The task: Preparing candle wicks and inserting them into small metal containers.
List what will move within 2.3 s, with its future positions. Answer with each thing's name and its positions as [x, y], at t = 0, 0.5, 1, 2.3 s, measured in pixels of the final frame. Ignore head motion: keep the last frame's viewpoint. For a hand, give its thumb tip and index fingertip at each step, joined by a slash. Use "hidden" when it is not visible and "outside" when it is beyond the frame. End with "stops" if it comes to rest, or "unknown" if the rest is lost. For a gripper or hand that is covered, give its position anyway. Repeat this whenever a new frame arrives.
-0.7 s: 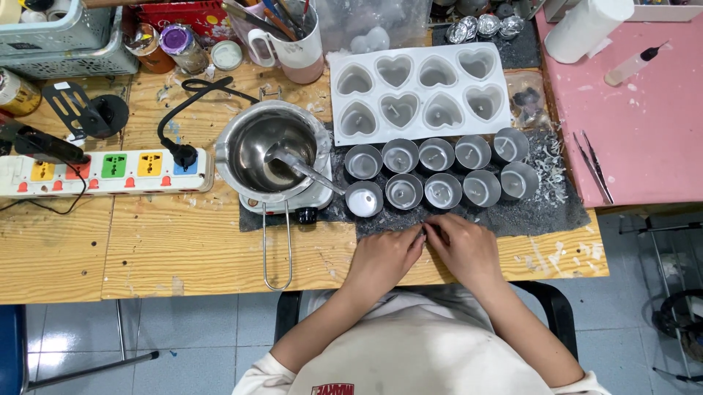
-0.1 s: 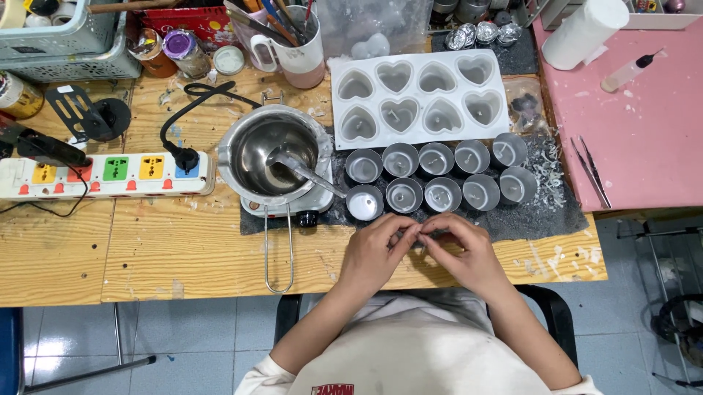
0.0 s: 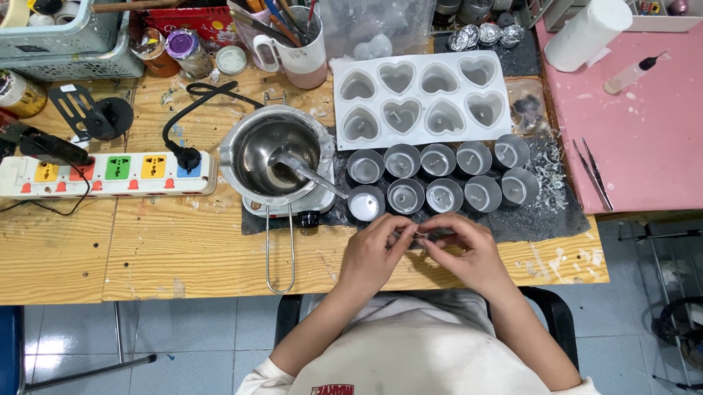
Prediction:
small candle wick with metal tab: [420, 233] [411, 236] [411, 235] [412, 215]
left hand: [414, 232]/[409, 227] [409, 237]/[402, 234] [409, 238]/[402, 233] [406, 212]/[407, 205]
right hand: [425, 244]/[426, 227] [414, 214]/[406, 193] [412, 218]/[402, 200] [421, 225]/[419, 213]

